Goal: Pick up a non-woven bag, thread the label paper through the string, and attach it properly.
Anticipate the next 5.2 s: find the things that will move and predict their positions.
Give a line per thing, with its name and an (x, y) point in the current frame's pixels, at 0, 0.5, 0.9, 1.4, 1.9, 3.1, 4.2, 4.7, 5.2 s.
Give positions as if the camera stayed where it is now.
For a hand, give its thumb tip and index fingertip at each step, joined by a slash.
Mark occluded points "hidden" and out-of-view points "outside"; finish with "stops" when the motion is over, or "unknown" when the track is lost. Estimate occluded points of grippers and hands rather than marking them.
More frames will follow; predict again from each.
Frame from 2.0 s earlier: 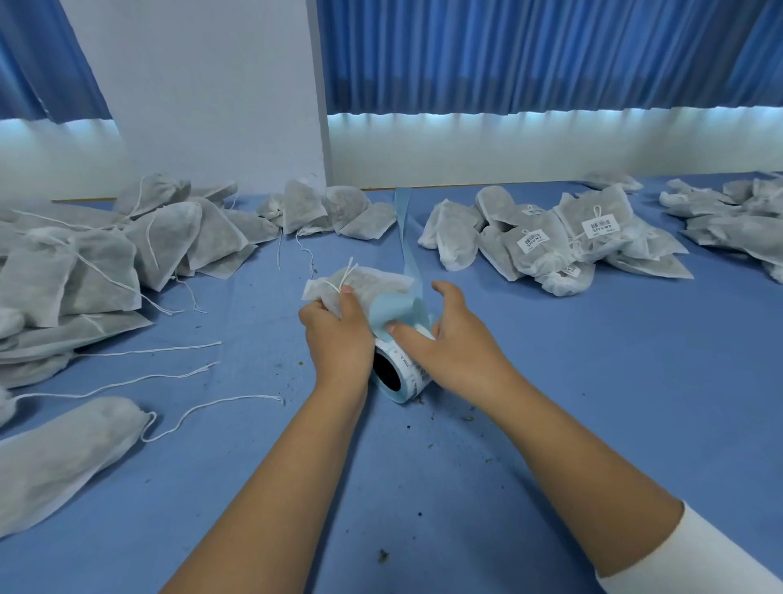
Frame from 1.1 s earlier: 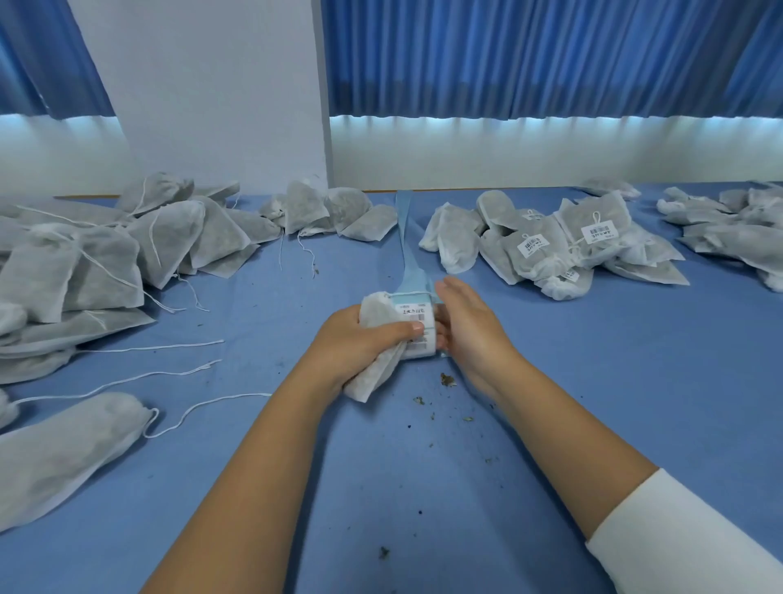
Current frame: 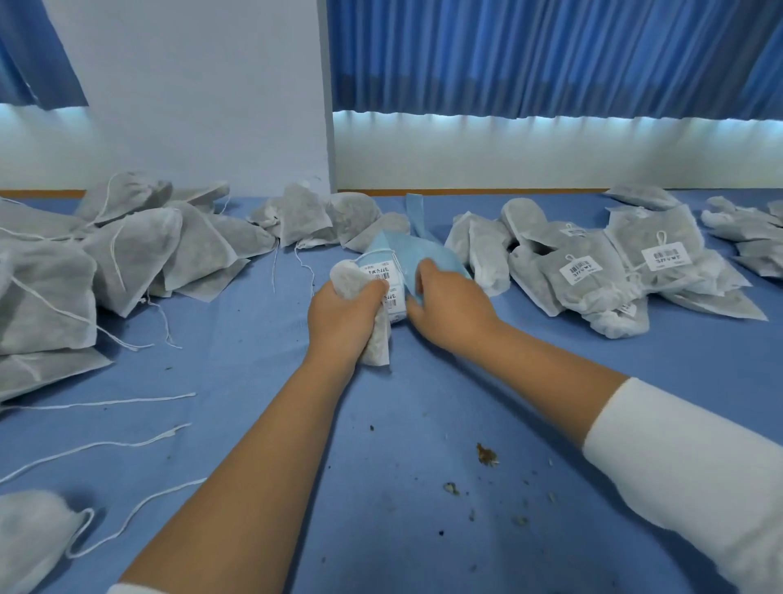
white non-woven drawstring bag: (371, 316) (371, 317) (375, 328) (342, 355) (371, 359) (380, 334) stops
label roll with blue backing: (384, 287) (384, 285) (393, 301) (443, 379) (448, 401) (454, 428) (457, 434) (457, 434) (464, 433)
white barcode label: hidden hidden hidden (413, 330) (420, 350) (424, 366) (428, 374) (428, 374) (437, 371)
left hand: (378, 281)/(372, 285) (379, 280)/(373, 284) (387, 291)/(378, 291) (339, 295)/(341, 325) (357, 327)/(350, 289) (432, 396)/(420, 334) (431, 406)/(425, 337) (432, 406)/(425, 339) (438, 406)/(423, 335)
right hand: (408, 290)/(421, 281) (420, 250)/(413, 242) (417, 268)/(403, 271) (440, 339)/(433, 299) (443, 363)/(424, 328) (444, 365)/(438, 343) (446, 364)/(446, 357) (446, 361)/(445, 349) (459, 365)/(458, 365)

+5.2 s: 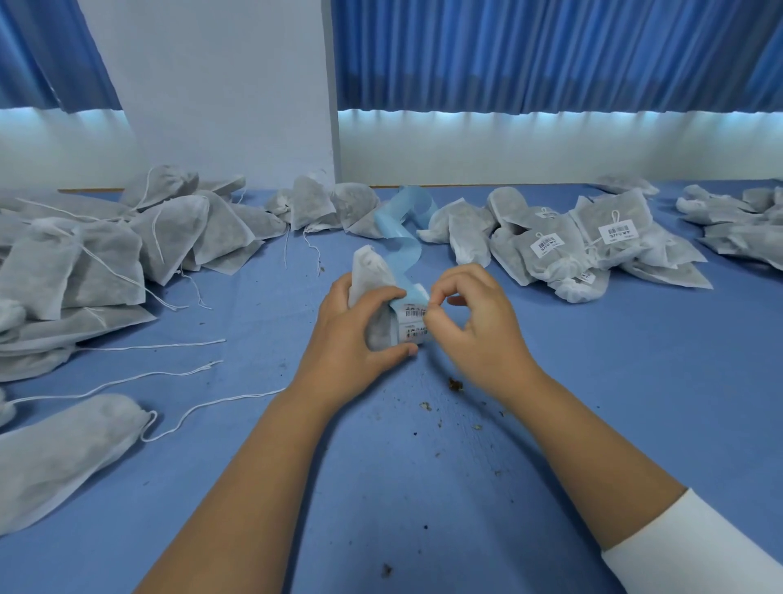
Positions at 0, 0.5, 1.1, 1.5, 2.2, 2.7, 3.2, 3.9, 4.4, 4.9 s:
white non-woven drawstring bag: (371, 289) (369, 291) (374, 327) (367, 329) (393, 322) (397, 319) (404, 323) (399, 325) (403, 319) (398, 311)
white barcode label: (412, 314) hidden hidden hidden (415, 215) (486, 220) (474, 226) (414, 292) (408, 287) (398, 280)
left hand: (417, 347)/(405, 291) (396, 289)/(381, 232) (388, 308)/(397, 268) (390, 311)/(375, 285) (400, 285)/(411, 299) (412, 304)/(401, 297) (416, 303)/(405, 297) (419, 312)/(408, 302) (392, 276)/(400, 291) (377, 271)/(385, 297)
right hand: (430, 309)/(429, 308) (448, 280)/(457, 240) (425, 286)/(446, 237) (439, 277)/(457, 241) (411, 295)/(412, 239) (418, 269)/(480, 201) (456, 247)/(470, 226) (423, 286)/(421, 297) (421, 276)/(435, 268) (410, 286)/(430, 261)

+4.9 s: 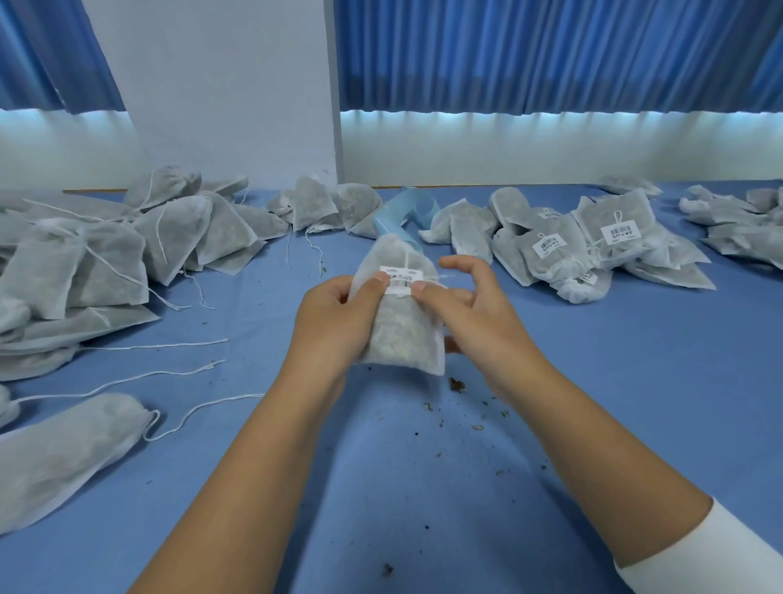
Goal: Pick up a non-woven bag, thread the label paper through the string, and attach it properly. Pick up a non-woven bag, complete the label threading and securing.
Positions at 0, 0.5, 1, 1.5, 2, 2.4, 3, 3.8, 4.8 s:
white non-woven drawstring bag: (400, 311) (576, 178) (602, 201) stops
white barcode label: (400, 280) (589, 173) (591, 197) stops
white non-woven drawstring bag: (325, 223) (325, 223) (325, 223) (325, 223) (328, 256) (331, 288) (348, 337) (360, 403) (350, 376)
left hand: (379, 272)/(387, 297) (353, 266)/(366, 285) (319, 272)/(329, 274) (285, 289)/(295, 289) (273, 292)/(265, 254) (323, 275)/(326, 263) (326, 231)/(360, 242) (413, 306)/(414, 339) (394, 283)/(393, 296)
right hand: (411, 286)/(432, 261) (493, 234)/(509, 192) (347, 251)/(330, 257) (321, 269)/(326, 265) (295, 238)/(306, 255) (324, 157)/(324, 161) (405, 235)/(403, 243) (394, 277)/(406, 270) (404, 289)/(411, 278)

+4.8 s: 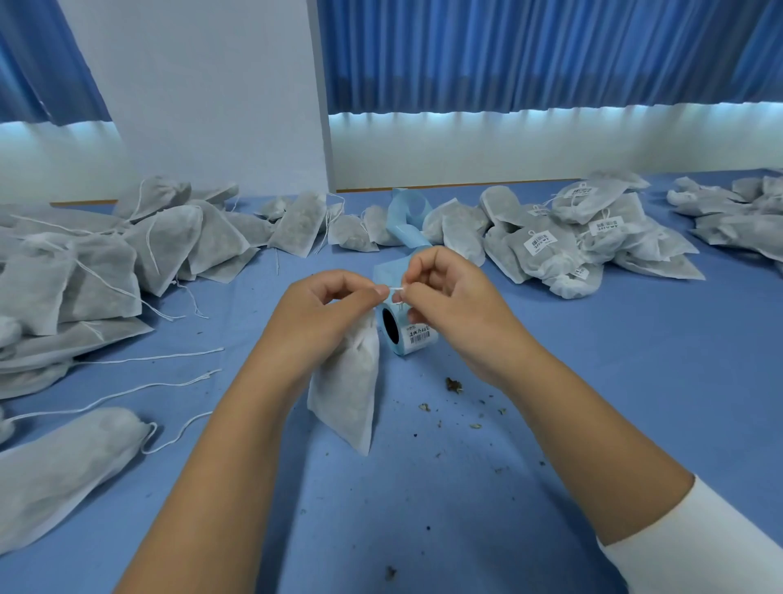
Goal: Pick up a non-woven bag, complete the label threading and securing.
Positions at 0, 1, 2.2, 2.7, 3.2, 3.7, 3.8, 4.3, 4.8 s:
white non-woven drawstring bag: (347, 380) (347, 380) (350, 393) (344, 391) (392, 403) (390, 391) (383, 397) (379, 373) (375, 367)
left hand: (387, 286)/(386, 299) (382, 285)/(392, 307) (379, 308)/(408, 323) (380, 293)/(386, 305) (406, 290)/(414, 306) (398, 287)/(402, 298) (396, 286)/(402, 301) (382, 272)/(392, 278) (395, 282)/(404, 280)
right hand: (397, 292)/(403, 280) (385, 305)/(391, 300) (391, 289)/(386, 296) (402, 278)/(396, 285) (430, 267)/(426, 272) (424, 273)/(431, 276) (425, 269)/(437, 267) (391, 302)/(377, 277) (392, 314)/(392, 317)

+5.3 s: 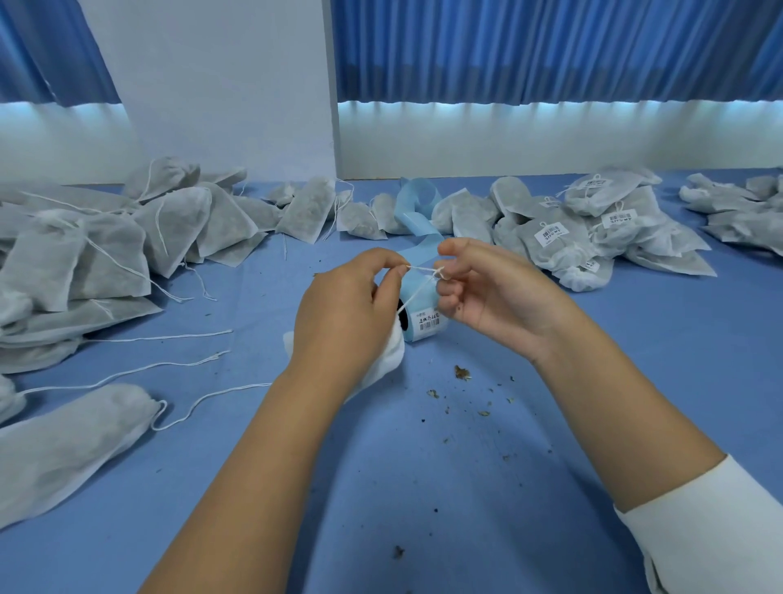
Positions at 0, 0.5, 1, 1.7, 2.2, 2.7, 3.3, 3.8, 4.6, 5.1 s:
label roll with blue backing: (422, 315) (422, 315) (422, 315) (422, 315) (422, 315) (415, 311) (420, 309) (419, 308) (420, 305) (437, 302)
white non-woven drawstring bag: (379, 355) (385, 360) (354, 350) (370, 291) (338, 269) (359, 264) (380, 279) stops
white barcode label: (427, 322) (427, 322) (427, 322) (427, 322) (427, 322) (422, 315) (427, 305) (427, 303) (427, 306) (446, 302)
left hand: (396, 264)/(405, 266) (398, 257)/(410, 262) (363, 296)/(367, 309) (376, 262)/(383, 276) (332, 255)/(330, 263) (348, 244)/(347, 265) (373, 261)/(368, 277) stops
right hand: (436, 270)/(437, 250) (444, 254)/(462, 241) (444, 238)/(462, 231) (392, 293)/(391, 285) (457, 316)/(439, 298) (427, 306)/(421, 286) (431, 302)/(428, 277) (427, 303)/(430, 290) (439, 298)/(439, 299) (459, 290)/(465, 299)

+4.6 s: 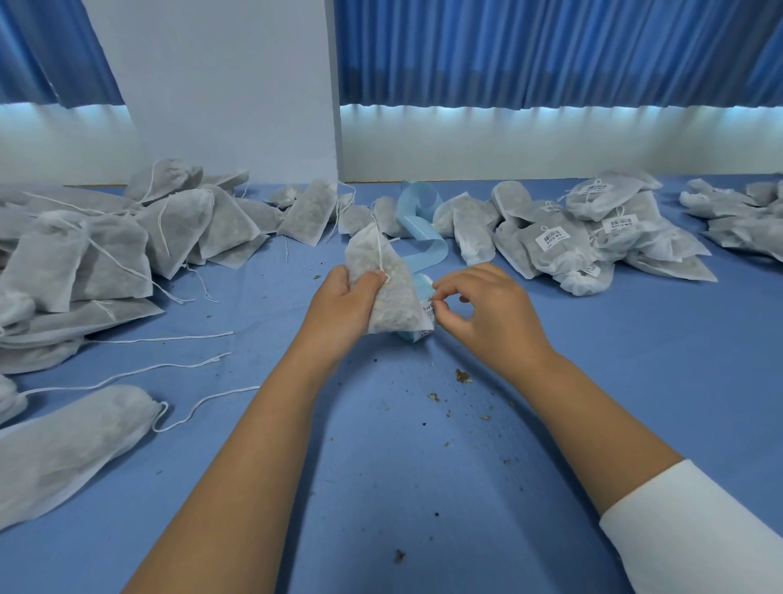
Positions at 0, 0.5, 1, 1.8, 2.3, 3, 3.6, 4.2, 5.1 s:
white non-woven drawstring bag: (388, 284) (384, 285) (398, 284) (404, 306) (408, 316) (412, 308) (411, 304) (411, 303) (511, 200)
white barcode label: (428, 310) (448, 305) (450, 246) (462, 237) (427, 288) (418, 277) (418, 279) (417, 280) (512, 197)
left hand: (377, 267)/(371, 283) (374, 268)/(369, 285) (399, 268)/(395, 266) (410, 302)/(406, 288) (417, 309)/(421, 284) (398, 274)/(404, 292) (404, 255)/(417, 276) (411, 273)/(414, 284) (321, 243)/(328, 262)
right hand: (441, 301)/(440, 302) (461, 293)/(467, 303) (461, 260)/(470, 263) (475, 243)/(462, 239) (437, 287)/(441, 294) (423, 276)/(431, 275) (425, 273)/(422, 281) (427, 279)/(419, 280) (432, 241)/(417, 223)

